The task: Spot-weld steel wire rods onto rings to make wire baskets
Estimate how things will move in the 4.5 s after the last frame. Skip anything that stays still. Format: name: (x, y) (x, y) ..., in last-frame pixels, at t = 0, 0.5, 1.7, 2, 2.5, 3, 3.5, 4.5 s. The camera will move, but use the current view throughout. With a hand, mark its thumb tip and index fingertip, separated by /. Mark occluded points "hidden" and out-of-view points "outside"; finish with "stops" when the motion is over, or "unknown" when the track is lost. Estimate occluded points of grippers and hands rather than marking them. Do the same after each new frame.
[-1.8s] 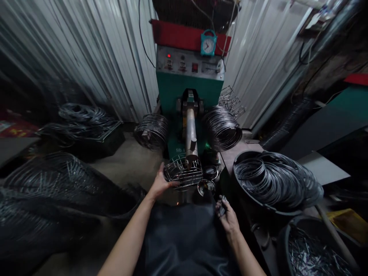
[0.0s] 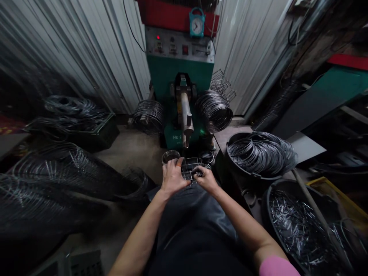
round wire basket: (189, 172) (188, 171) (184, 159) (185, 155) (184, 152) (183, 152) (183, 159) (185, 170)
left hand: (188, 179)/(183, 158) (186, 179)/(182, 157) (184, 159)/(179, 143) (185, 156)/(179, 140) (185, 151)/(177, 137) (178, 160)/(168, 146) (177, 165)/(168, 151) (181, 179)/(170, 159)
right hand: (194, 175)/(191, 174) (192, 181)/(188, 177) (188, 158)/(186, 158) (192, 155)/(193, 148) (204, 168)/(206, 167) (208, 169)/(209, 169) (211, 172)/(212, 171) (214, 182)/(214, 179)

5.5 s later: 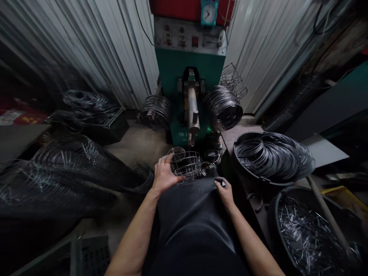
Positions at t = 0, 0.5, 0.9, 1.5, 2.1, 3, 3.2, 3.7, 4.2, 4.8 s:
round wire basket: (183, 167) (190, 170) (191, 174) (191, 174) (190, 165) (190, 155) (190, 153) (189, 151) (186, 150) (189, 170)
left hand: (184, 176)/(175, 153) (189, 178)/(185, 156) (189, 182)/(186, 158) (189, 181)/(185, 158) (187, 172)/(185, 150) (190, 155)/(184, 138) (189, 155)/(182, 137) (189, 150)/(180, 135) (182, 157)/(169, 146) (183, 174)/(176, 155)
right hand: (214, 183)/(215, 180) (203, 179)/(197, 173) (198, 178)/(192, 178) (195, 181)/(192, 178) (196, 172)/(191, 169) (194, 154)/(191, 150) (199, 157)/(202, 154) (206, 168)/(207, 168) (214, 167)/(214, 168) (205, 184)/(201, 177)

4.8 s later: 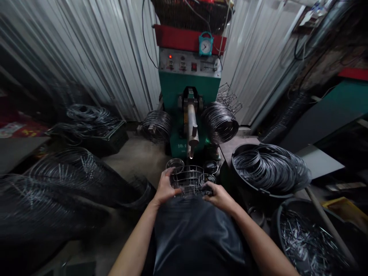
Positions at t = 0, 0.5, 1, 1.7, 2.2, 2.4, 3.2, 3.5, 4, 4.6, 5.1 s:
round wire basket: (187, 182) (190, 185) (191, 184) (189, 172) (189, 166) (187, 165) (190, 168) (190, 171) stops
left hand: (182, 187)/(175, 168) (187, 193)/(185, 171) (187, 192)/(184, 170) (186, 173)/(184, 157) (188, 166)/(183, 151) (187, 164)/(183, 150) (189, 166)/(182, 151) (189, 171)/(183, 154) (186, 156)/(183, 153) (179, 146)/(178, 145) (173, 177)/(174, 177)
right hand: (204, 197)/(200, 190) (196, 191)/(190, 188) (194, 193)/(189, 191) (193, 174)/(190, 174) (193, 166)/(190, 166) (193, 165)/(189, 162) (209, 199)/(207, 204) (211, 201)/(208, 204) (211, 166)/(208, 166) (195, 150)/(196, 153) (197, 155)/(201, 159)

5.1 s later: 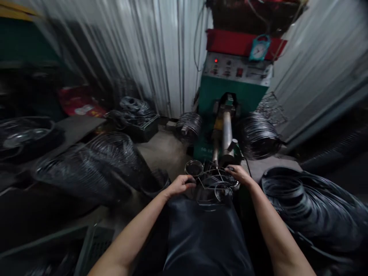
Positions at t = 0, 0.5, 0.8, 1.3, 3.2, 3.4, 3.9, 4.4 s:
round wire basket: (214, 184) (202, 189) (201, 192) (197, 199) hidden hidden hidden hidden
round wire basket: hidden (149, 190) (153, 182) (153, 183) (199, 233) (200, 235) stops
steel wire ring: hidden hidden hidden hidden hidden (246, 222) (198, 238) (197, 238)
left hand: (196, 186)/(196, 185) (141, 179)/(143, 180) (156, 187)/(157, 188) (162, 190)/(160, 188) (180, 220)/(182, 213) (179, 219)/(181, 214) (182, 222)/(183, 213) (178, 230)/(182, 214)
right hand: (224, 169)/(226, 173) (211, 180)/(213, 186) (214, 188)/(215, 195) (211, 197)/(214, 203) (347, 208)/(340, 202) (276, 216)/(270, 211) (221, 228)/(218, 219) (218, 236)/(217, 221)

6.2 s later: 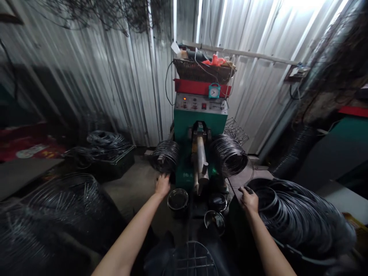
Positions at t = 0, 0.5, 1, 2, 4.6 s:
round wire basket: (191, 261) (191, 261) (191, 261) outside outside
steel wire ring: (236, 190) (254, 199) (236, 225) outside hidden
steel wire ring: (164, 164) (168, 168) (123, 206) outside (188, 275)
left hand: (169, 184)/(171, 175) (170, 182)/(172, 175) (138, 193)/(131, 180) outside/(168, 259) (166, 267)/(163, 256)
right hand: (240, 185)/(243, 186) (256, 180)/(256, 182) unknown

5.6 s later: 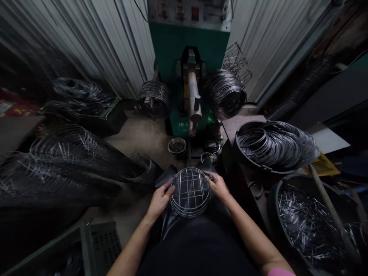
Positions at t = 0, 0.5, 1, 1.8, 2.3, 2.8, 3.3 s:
round wire basket: (190, 192) (191, 191) (190, 192) (191, 193) (190, 178) (187, 159) (195, 158)
left hand: (175, 186)/(174, 179) (174, 189)/(174, 182) (185, 207)/(173, 182) (174, 178)/(171, 170) unknown
right hand: (205, 177)/(202, 172) (204, 179)/(202, 173) (205, 184)/(204, 175) (214, 170)/(214, 167) (223, 169)/(222, 171) (215, 175)/(214, 174) (202, 160)/(202, 157)

